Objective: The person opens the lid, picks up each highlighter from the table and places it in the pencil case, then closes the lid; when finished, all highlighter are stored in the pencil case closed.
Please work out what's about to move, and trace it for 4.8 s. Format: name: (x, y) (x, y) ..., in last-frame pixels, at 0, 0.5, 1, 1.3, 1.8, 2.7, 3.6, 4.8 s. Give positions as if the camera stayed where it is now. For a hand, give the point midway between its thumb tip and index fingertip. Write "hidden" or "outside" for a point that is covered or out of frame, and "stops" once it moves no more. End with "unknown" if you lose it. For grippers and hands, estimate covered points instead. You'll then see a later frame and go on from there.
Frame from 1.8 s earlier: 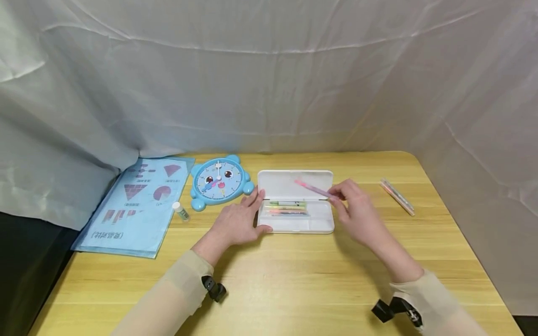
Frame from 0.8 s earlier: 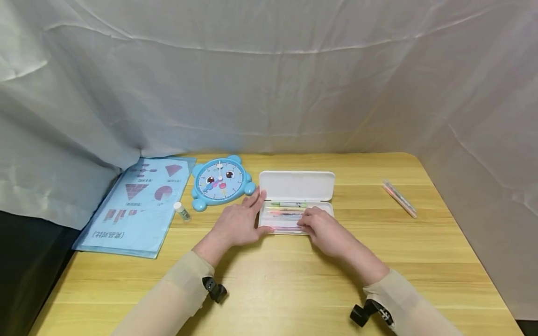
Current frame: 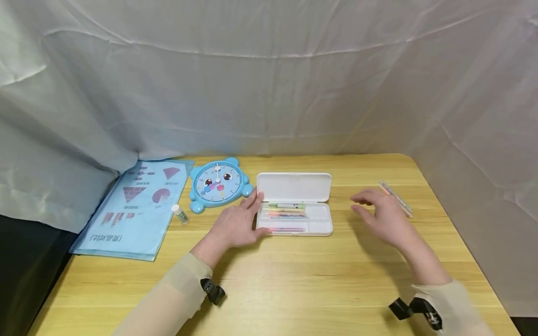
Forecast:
orange highlighter: (394, 201) (394, 201) (395, 201) (396, 202) (396, 197) (346, 178) (288, 220) (287, 226)
right hand: (353, 204) (397, 199) (405, 212) (404, 213) (406, 206) (361, 190) (300, 221) (309, 218)

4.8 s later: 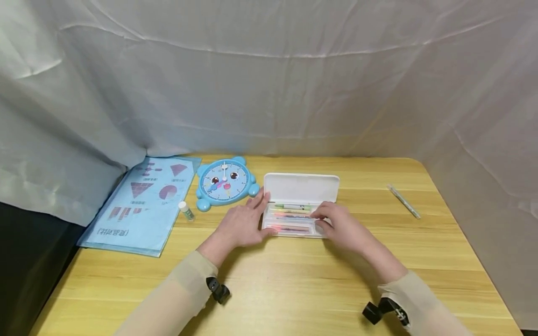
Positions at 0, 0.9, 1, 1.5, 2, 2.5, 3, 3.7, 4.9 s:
gray-green highlighter: (404, 203) (404, 203) (404, 203) (405, 201) (404, 200) (395, 185) (375, 173) (329, 186) (292, 222)
right hand: (315, 220) (398, 196) (404, 196) (412, 206) (413, 208) (407, 193) (388, 184) (342, 194) (303, 225)

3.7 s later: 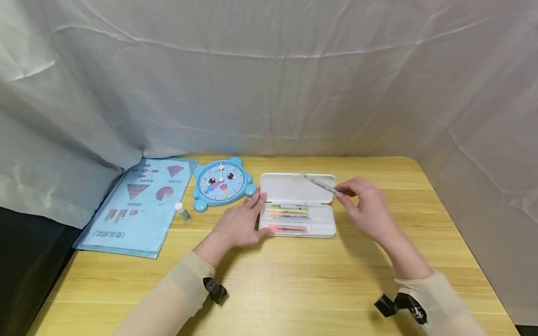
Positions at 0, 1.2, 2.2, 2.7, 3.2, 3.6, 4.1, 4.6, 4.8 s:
gray-green highlighter: (324, 186) (289, 222) stops
right hand: (338, 193) (300, 224) (300, 224) (321, 189) (338, 173) (333, 182) (333, 186) stops

